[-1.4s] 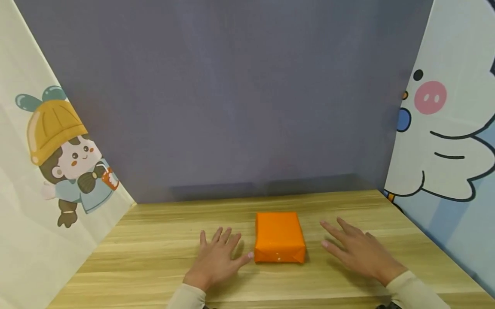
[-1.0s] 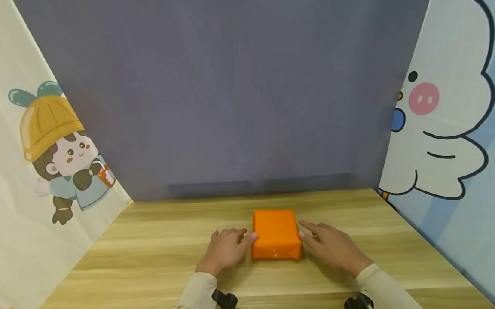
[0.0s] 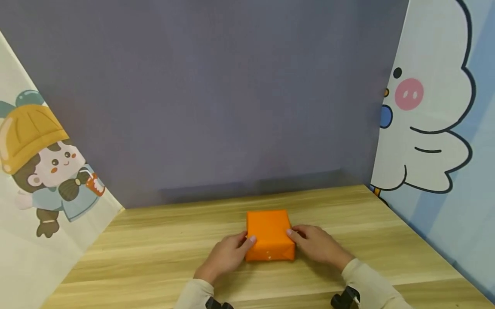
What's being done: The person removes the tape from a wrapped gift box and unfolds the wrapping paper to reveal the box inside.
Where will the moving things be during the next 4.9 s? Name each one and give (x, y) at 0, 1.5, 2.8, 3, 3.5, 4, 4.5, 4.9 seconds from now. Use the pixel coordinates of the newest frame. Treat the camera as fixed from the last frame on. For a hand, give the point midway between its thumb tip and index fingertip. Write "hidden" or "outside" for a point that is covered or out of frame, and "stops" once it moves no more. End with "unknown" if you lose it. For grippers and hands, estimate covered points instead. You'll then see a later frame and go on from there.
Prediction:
right hand: (290, 231) (292, 232) (297, 224) (299, 219) (303, 220) (296, 229) (298, 222) (296, 225)

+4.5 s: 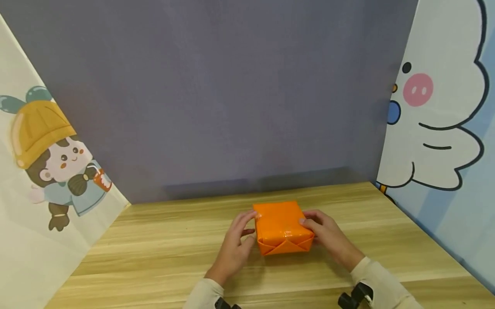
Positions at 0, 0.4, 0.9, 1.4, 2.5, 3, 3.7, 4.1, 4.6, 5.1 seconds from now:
orange wrapped gift box: (282, 227) (281, 229) (283, 233) (283, 234) (286, 236) stops
left hand: (259, 226) (264, 226) (267, 230) (270, 236) (273, 236) (280, 227) stops
right hand: (304, 218) (302, 222) (302, 225) stops

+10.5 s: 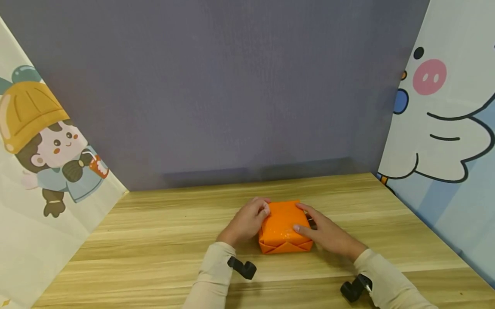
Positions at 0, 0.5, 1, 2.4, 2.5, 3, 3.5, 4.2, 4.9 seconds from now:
left hand: (271, 214) (276, 216) (272, 215) (262, 213) (261, 214) (257, 212) (248, 211) (246, 218) (243, 223)

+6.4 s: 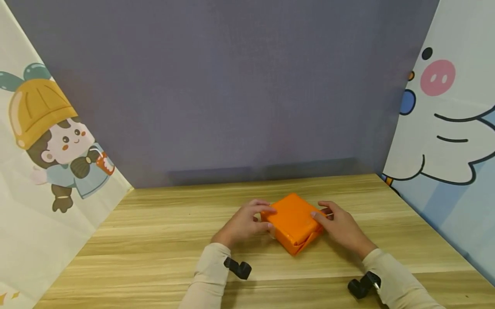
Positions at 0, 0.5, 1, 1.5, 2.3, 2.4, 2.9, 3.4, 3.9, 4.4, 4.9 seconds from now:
orange wrapped gift box: (294, 223) (295, 224) (298, 222) (300, 222) (300, 223) (300, 223) (302, 225) stops
left hand: (277, 221) (286, 222) (298, 226) (303, 229) (305, 233) (305, 233) (308, 235) (313, 239) (310, 238) stops
right hand: (318, 209) (324, 208) (325, 204) (320, 210) (317, 215) (317, 215) (322, 221) (325, 223) (320, 219) (324, 216) (326, 217)

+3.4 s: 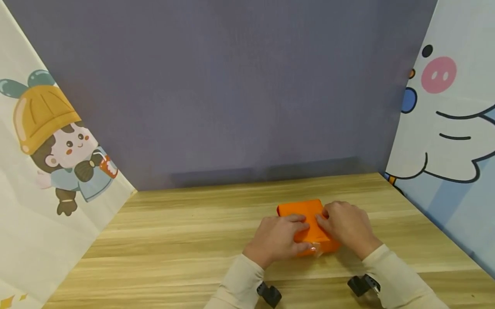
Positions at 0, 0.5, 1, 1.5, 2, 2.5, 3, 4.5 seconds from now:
left hand: (314, 239) (312, 238) (312, 238) (310, 237) (303, 232) (301, 232) stops
right hand: (327, 223) (322, 219) (325, 216) (328, 217) (328, 214) (330, 214) (339, 213) (330, 210)

